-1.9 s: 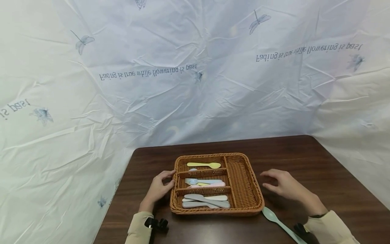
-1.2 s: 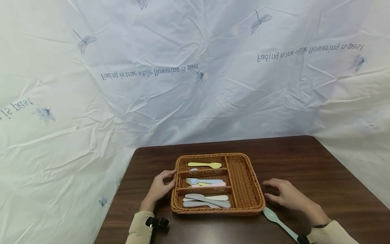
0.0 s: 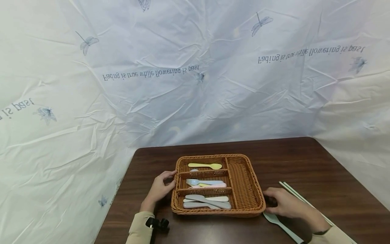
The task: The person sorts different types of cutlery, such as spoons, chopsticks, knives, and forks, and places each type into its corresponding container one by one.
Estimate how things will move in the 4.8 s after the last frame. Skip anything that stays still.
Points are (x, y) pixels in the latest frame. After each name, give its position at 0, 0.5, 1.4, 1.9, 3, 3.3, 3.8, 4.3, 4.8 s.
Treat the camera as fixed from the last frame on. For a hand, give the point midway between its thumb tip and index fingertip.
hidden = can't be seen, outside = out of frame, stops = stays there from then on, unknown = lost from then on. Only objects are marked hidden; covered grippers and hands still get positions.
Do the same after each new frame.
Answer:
pale green plastic spoon: (283, 226) (283, 226) (287, 225) (289, 221) (290, 203) (285, 197) (275, 187) (263, 177) (252, 171)
right hand: (263, 205) (264, 210) (266, 213) (269, 212) (270, 194) (265, 188) (256, 180) (244, 170) (233, 166)

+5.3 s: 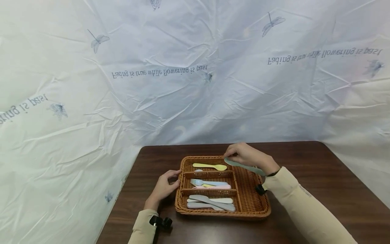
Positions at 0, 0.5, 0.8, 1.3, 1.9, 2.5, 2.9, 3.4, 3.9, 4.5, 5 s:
pale green plastic spoon: (244, 167) (234, 162) (229, 160) (223, 158) (214, 155) (205, 168) stops
right hand: (227, 161) (216, 156) (212, 154) (206, 152) (199, 149) (196, 150) (199, 150) (204, 150) (212, 152) (224, 154) (234, 156)

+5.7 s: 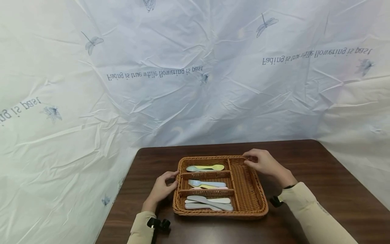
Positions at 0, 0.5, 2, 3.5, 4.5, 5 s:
right hand: (246, 160) (255, 166) (276, 183) (288, 188) (292, 187) (291, 185)

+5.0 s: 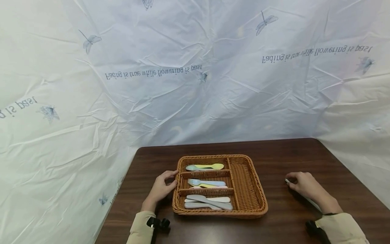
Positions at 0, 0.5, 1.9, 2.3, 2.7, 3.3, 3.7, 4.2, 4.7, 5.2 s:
pale green chopstick: (316, 206) (311, 202) (284, 186) (275, 180) (268, 177) (256, 173) (249, 172) (244, 170) (238, 172) (237, 175)
right hand: (291, 183) (286, 180) (261, 161) (252, 156) (245, 151) (235, 146) (230, 144) (225, 142) (225, 144) (228, 146)

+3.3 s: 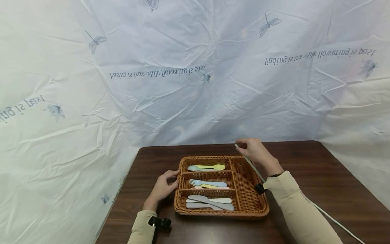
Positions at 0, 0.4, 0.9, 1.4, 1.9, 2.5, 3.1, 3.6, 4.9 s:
pale green chopstick: (258, 174) (251, 173) (245, 171) (240, 173) (239, 176) (248, 180) stops
right hand: (237, 147) (232, 145) (227, 143) (227, 144) (230, 147) (234, 147) (245, 150) (261, 158) (281, 181)

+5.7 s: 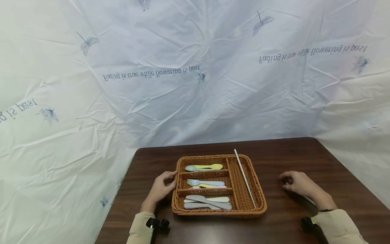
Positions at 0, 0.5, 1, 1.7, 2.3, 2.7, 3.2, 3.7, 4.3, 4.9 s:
pale green chopstick: (313, 203) (316, 205) (312, 205) (294, 196) (280, 185) (271, 179) (264, 175) (254, 171) (242, 169) (239, 172)
right hand: (285, 185) (290, 187) (287, 183) (271, 171) (257, 159) (251, 154) (243, 148) (233, 143) (226, 141) (229, 140)

